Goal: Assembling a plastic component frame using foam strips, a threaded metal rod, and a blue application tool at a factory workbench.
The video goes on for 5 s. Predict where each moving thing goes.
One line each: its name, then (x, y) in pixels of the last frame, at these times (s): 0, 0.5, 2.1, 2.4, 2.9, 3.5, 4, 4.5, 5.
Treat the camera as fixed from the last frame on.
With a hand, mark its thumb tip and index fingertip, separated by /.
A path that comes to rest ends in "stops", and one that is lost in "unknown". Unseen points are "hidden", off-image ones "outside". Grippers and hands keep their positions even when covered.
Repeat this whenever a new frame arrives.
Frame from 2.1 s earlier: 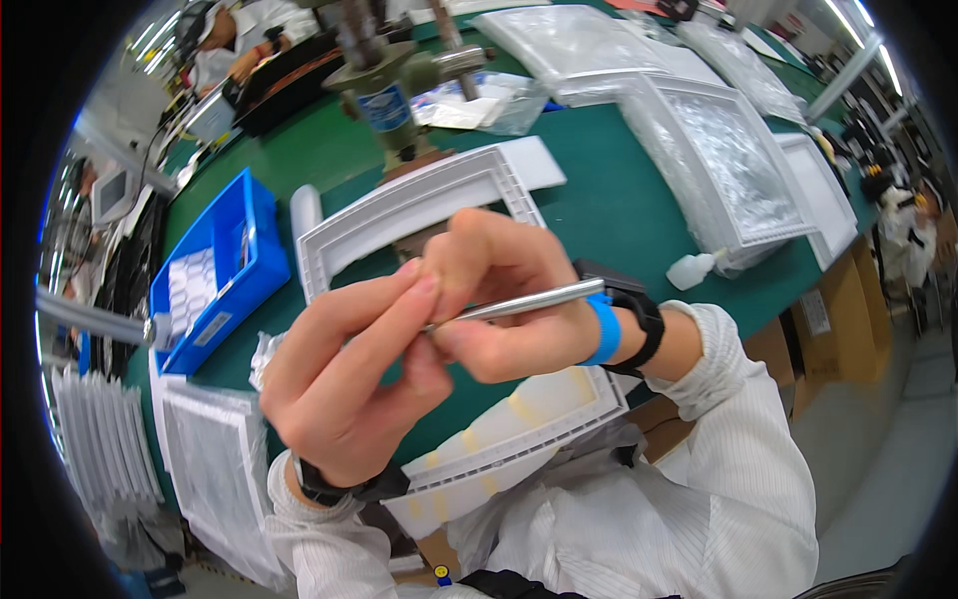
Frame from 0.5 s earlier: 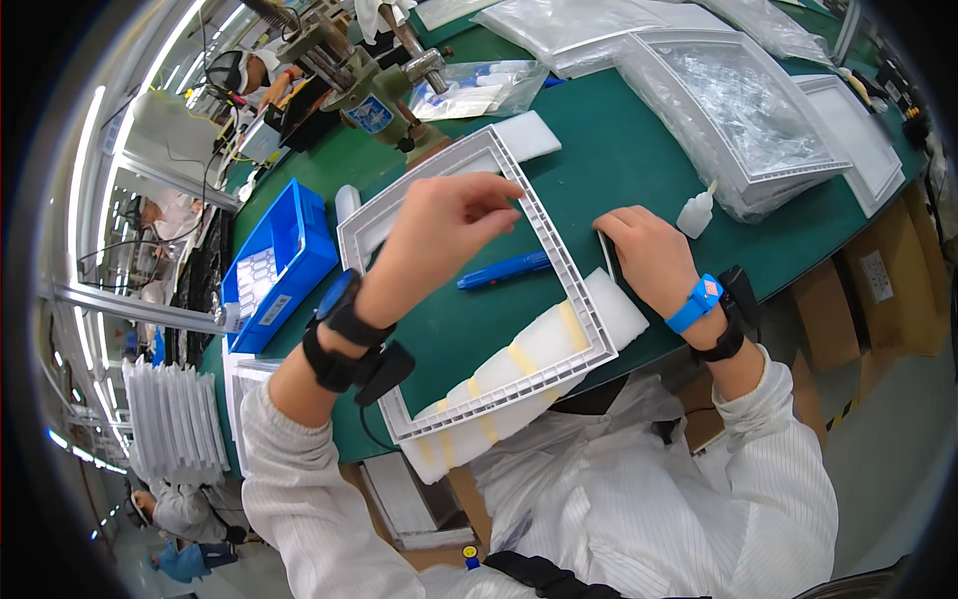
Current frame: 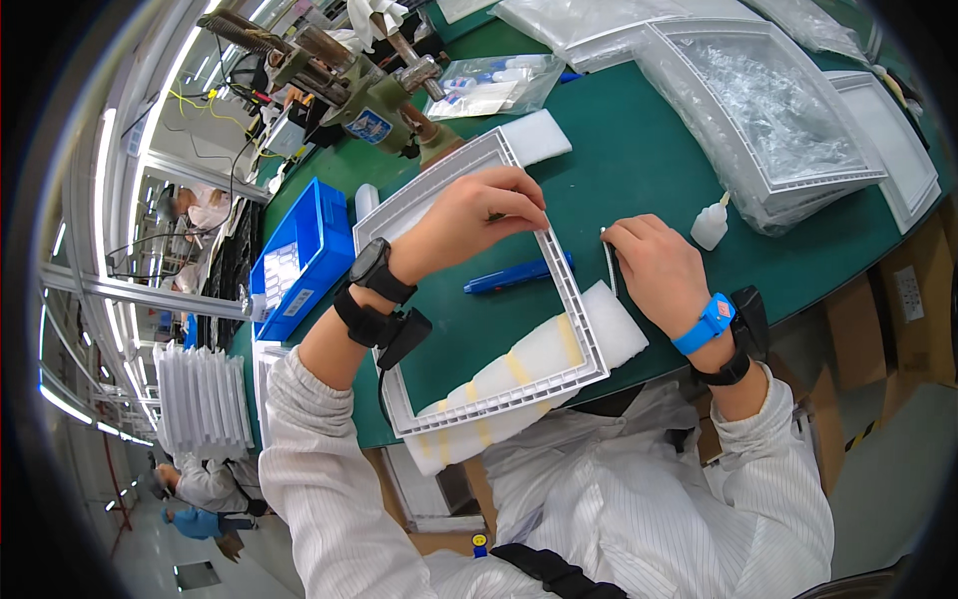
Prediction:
white ribbed plastic frame: (763, 105) (763, 105) (763, 105) (763, 105) (763, 105) (763, 105) (772, 96) (779, 89) hidden
clear plastic bag: hidden hidden (466, 475) (462, 465) (492, 442) (628, 416) (602, 392) (612, 421) (640, 413)
left hand: (532, 231)/(542, 225) (533, 230)/(552, 225) (481, 484)/(468, 486) (463, 463)/(469, 462) (552, 470)/(558, 453) (586, 401)/(575, 369) (573, 382)/(558, 357) (555, 404)/(550, 381) (595, 387)/(603, 365)
right hand: (626, 251)/(613, 238) (628, 245)/(617, 236) (594, 441)/(584, 436) (547, 438)/(541, 434) (555, 397)/(552, 391) (729, 393)/(726, 381) (854, 149)/(856, 121) (862, 137)/(870, 137) (956, 323)/(948, 313)

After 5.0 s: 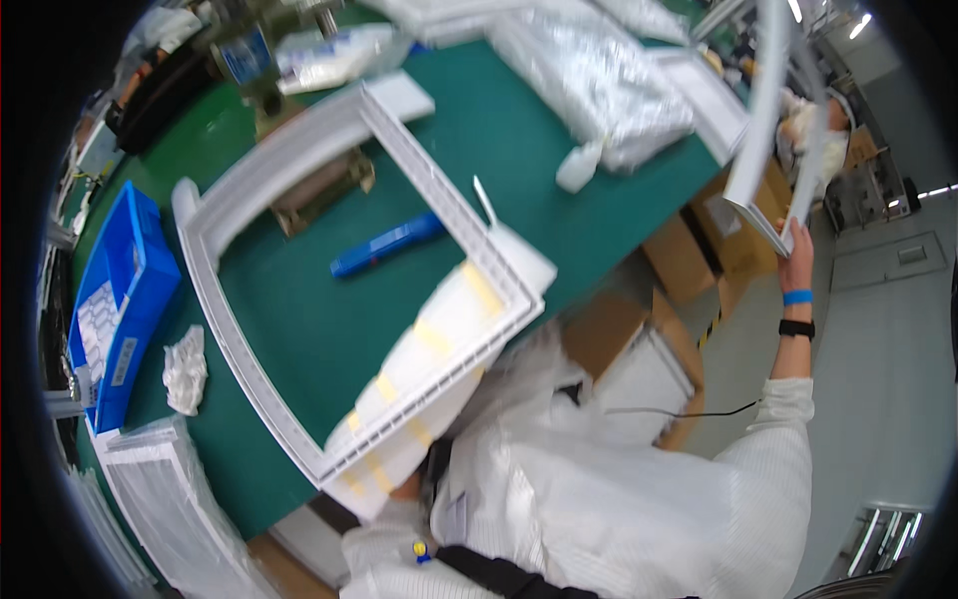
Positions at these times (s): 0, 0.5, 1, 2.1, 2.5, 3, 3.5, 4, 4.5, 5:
white ribbed plastic frame: (783, 127) (704, 389) (746, 377) (716, 347) (679, 413) (622, 412) (623, 390) (622, 349) (625, 350) (604, 360)
clear plastic bag: (531, 367) (608, 343) (632, 349) (600, 355) (576, 351) (586, 330) (613, 327) (627, 304) (634, 311) (612, 347)
left hand: (476, 357)/(475, 333) (568, 321)/(574, 306) (613, 324)/(618, 311) (573, 316)/(575, 311) (570, 305)/(575, 305) (561, 298)/(568, 291) (587, 327)/(593, 325) (580, 324)/(576, 321) (577, 325)/(577, 313) (540, 340)/(539, 327)
right hand: (797, 221)/(786, 217) (708, 390)/(686, 391) (699, 369)/(680, 366) (691, 378)/(673, 380) (637, 422)/(620, 446) (625, 408)/(611, 426) (644, 399)/(627, 412) (679, 375)/(652, 381) (691, 352)/(682, 348) (653, 447)/(638, 440)

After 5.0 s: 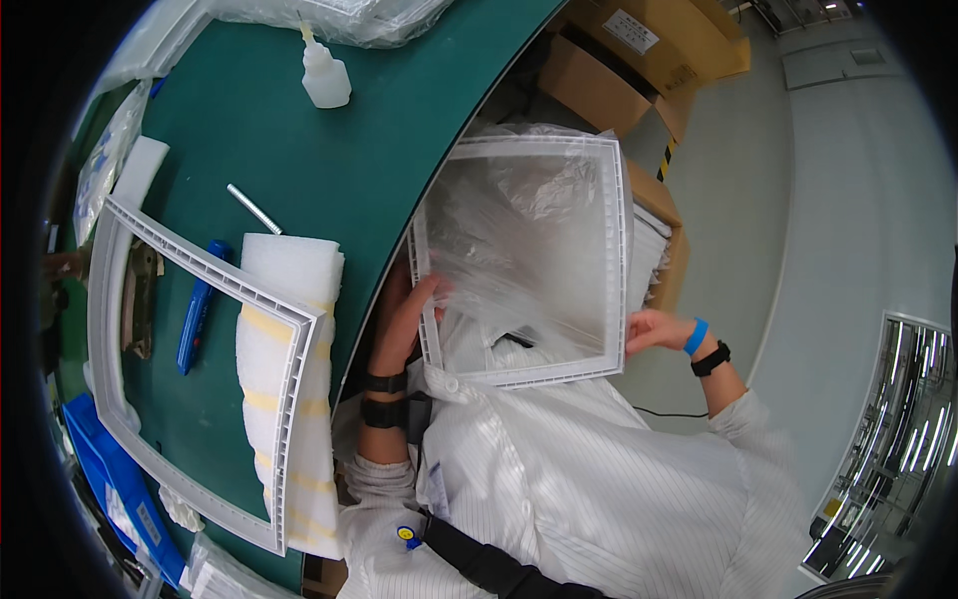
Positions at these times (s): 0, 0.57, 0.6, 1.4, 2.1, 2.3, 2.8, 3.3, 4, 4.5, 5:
white ribbed plastic frame: (198, 359) (198, 359) (198, 359) (198, 359) (198, 359) (198, 359) (198, 359) (198, 359) (197, 360) (194, 372) (232, 309)
white ribbed plastic frame: (521, 259) (558, 237) (560, 235) outside outside outside outside outside (133, 71) stops
clear plastic bag: (524, 240) (558, 237) (560, 235) outside outside outside outside outside (134, 75) stops
blue marker pen: (199, 308) (199, 308) (199, 308) (199, 308) (199, 308) (199, 308) (199, 308) (199, 308) (199, 308) (199, 308) (183, 335)
left hand: (433, 276)/(432, 257) (489, 358)/(477, 313) (489, 357)/(477, 311) (434, 351)/(447, 352) (383, 431)/(378, 416) (394, 423)/(382, 414) (394, 443)/(376, 435) (356, 593)/(339, 587) (324, 485)/(262, 446) (309, 495)/(243, 452) (141, 449)/(130, 433)
right hand: (626, 332)/(609, 325) (651, 271)/(639, 267) (654, 269)/(641, 267) outside outside outside outside outside (335, 368)/(297, 373) (295, 382)/(257, 374) (200, 338)/(190, 314)

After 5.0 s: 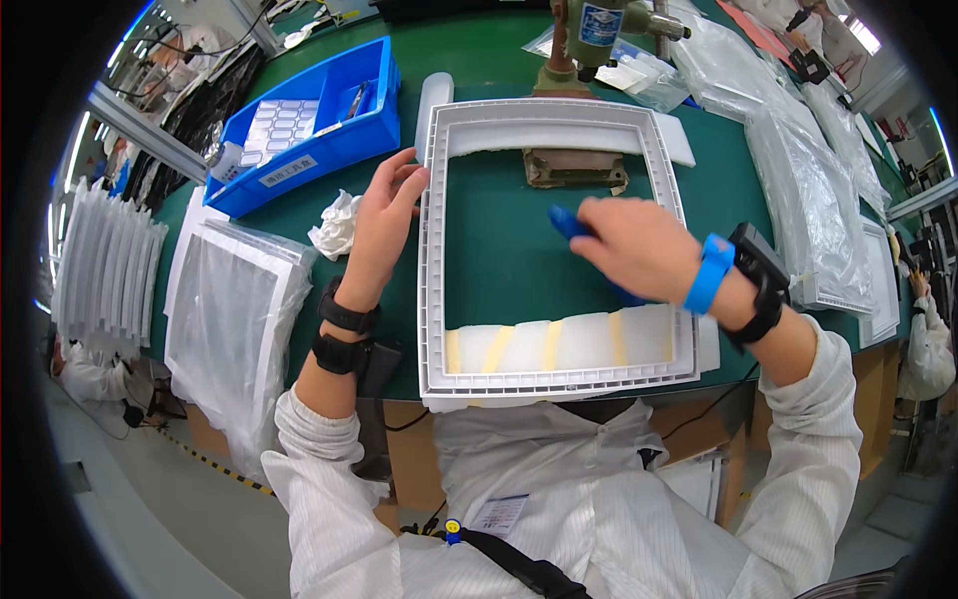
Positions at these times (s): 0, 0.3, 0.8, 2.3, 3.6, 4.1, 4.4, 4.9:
blue marker pen: (576, 228) (560, 174) (560, 164) (593, 309) (729, 235) (711, 246) stops
left hand: (420, 172)/(419, 151) (441, 184)/(437, 157) (443, 185)/(438, 154) (424, 175)/(438, 153) (414, 176)/(427, 155) (541, 466)/(590, 382) (754, 499)/(790, 376) (780, 419)/(792, 403)
right hand: (583, 248)/(595, 232) (551, 134)/(557, 159) (547, 125)/(556, 149) (599, 312)/(585, 304) (718, 231)/(719, 220) (865, 147)/(834, 113) unknown

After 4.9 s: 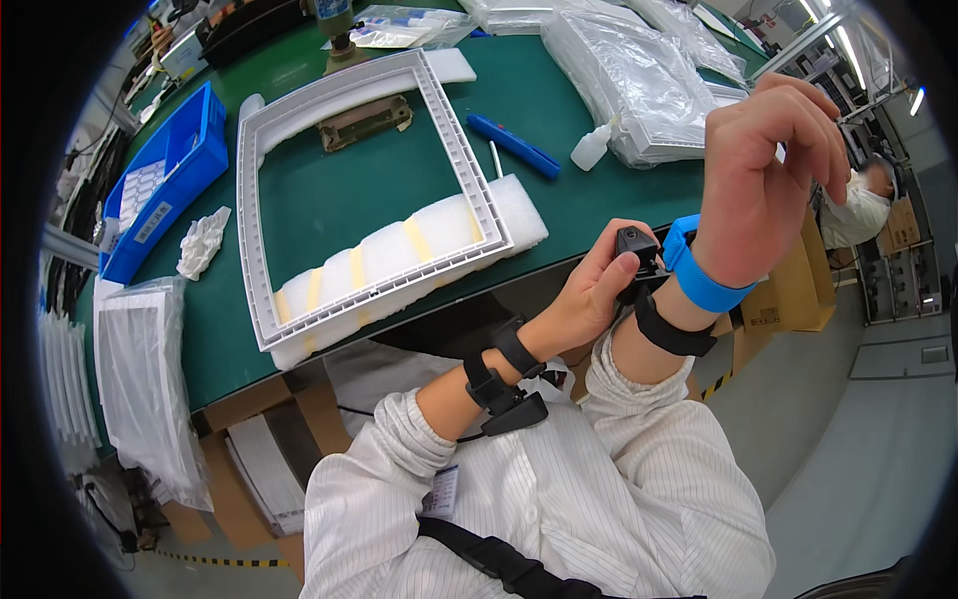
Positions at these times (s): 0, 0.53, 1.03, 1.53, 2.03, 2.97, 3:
left hand: (638, 255)/(653, 238) (666, 288)/(681, 283) (471, 450)/(500, 416) (199, 261)/(227, 246) (192, 210)/(213, 192) (251, 219)/(250, 209) (252, 218)/(251, 208)
right hand: (830, 112)/(838, 125) (873, 235)/(883, 253) (588, 192)/(576, 190) (543, 163)/(545, 142) (580, 153)/(602, 143) outside outside

